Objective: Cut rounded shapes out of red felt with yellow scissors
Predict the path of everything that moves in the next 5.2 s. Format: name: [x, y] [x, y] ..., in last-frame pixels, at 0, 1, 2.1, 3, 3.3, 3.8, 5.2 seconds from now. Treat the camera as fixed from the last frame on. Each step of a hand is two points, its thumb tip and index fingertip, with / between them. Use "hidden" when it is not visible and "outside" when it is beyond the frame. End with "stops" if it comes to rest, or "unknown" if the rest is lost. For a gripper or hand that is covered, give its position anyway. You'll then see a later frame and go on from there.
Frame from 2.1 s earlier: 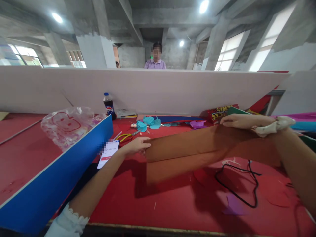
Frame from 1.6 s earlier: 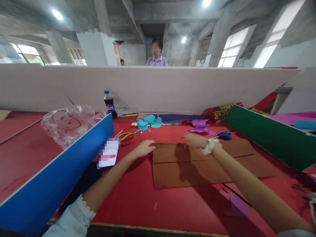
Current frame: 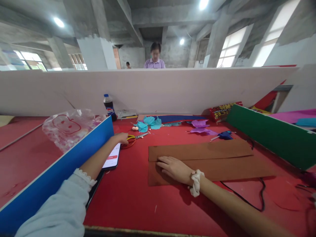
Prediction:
left hand: [127, 144]/[128, 140] [115, 188]/[114, 178] [137, 177]/[140, 160] [141, 136]/[144, 130] [184, 177]/[189, 174] [216, 189]/[212, 178] [157, 180]/[162, 175]
right hand: [163, 170]/[157, 165] [163, 177]/[155, 164] [163, 177]/[156, 163] [164, 174]/[158, 163] [199, 133]/[193, 135] [197, 149]/[193, 150] [197, 152]/[191, 149]

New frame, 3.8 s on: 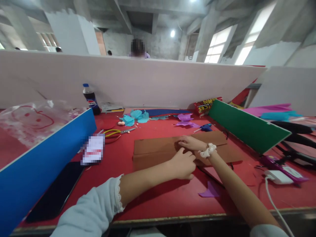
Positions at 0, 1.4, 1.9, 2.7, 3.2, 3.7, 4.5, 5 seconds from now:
brown felt sheet: [185, 151] [185, 151] [185, 151] [185, 151] [185, 151] [185, 151] [185, 147] [184, 143]
yellow and red scissors: [119, 133] [119, 133] [119, 133] [119, 133] [119, 133] [120, 133] [113, 126] [114, 132]
rounded red felt piece: hidden [145, 168] [143, 168] [118, 154] stops
left hand: [194, 176]/[191, 167] [140, 173]/[145, 169] [141, 174]/[144, 166] [120, 138]/[116, 140] [119, 136]/[116, 136] [116, 138]/[115, 136] [115, 131]/[115, 126] unknown
right hand: [179, 142]/[176, 143] [180, 144]/[175, 142] [167, 142]/[164, 140] [159, 141]/[157, 139] [159, 138]/[157, 137] [159, 137]/[157, 137] [161, 129]/[159, 131] [164, 122]/[159, 123]

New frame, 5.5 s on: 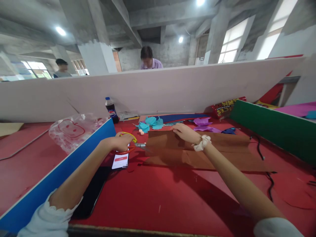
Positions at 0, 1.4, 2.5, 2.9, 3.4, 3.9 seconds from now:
left hand: [127, 147]/[136, 143] [128, 146]/[136, 141] [130, 147]/[136, 143] [132, 147]/[137, 144] stops

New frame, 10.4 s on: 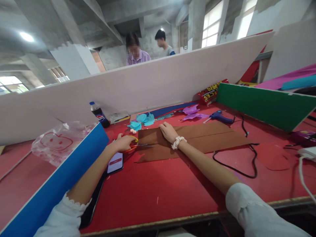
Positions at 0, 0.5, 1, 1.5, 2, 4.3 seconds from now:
left hand: [135, 147]/[135, 145] [140, 146]/[140, 145] [140, 147]/[138, 146] [140, 146]/[137, 145] [142, 145]/[143, 142] [214, 209]/[218, 199]
right hand: [161, 128]/[159, 129] [161, 128]/[159, 129] [161, 128]/[159, 129] [161, 128]/[159, 129] [161, 127]/[159, 128] [172, 122]/[169, 122]

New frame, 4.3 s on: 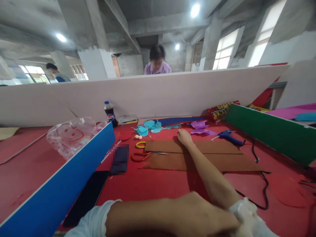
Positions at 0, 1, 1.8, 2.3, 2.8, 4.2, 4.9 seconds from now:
brown felt sheet: [197, 156] [198, 153] [198, 152] [196, 152] [196, 152] [175, 143] [172, 139]
yellow and red scissors: [147, 153] [149, 150] [147, 151] [148, 153] [147, 151] [132, 140] [137, 149]
left hand: [226, 229]/[230, 219] [142, 156]/[144, 152] [148, 154]/[147, 147] [145, 155]/[144, 149] [148, 155]/[146, 153] [136, 142]/[138, 140] [140, 153]/[138, 157]
right hand: [180, 132]/[178, 132] [173, 136]/[173, 137] [172, 136]/[173, 138] [173, 136]/[173, 137] [172, 138]/[171, 139] [191, 129]/[194, 125] [171, 156]/[171, 152]

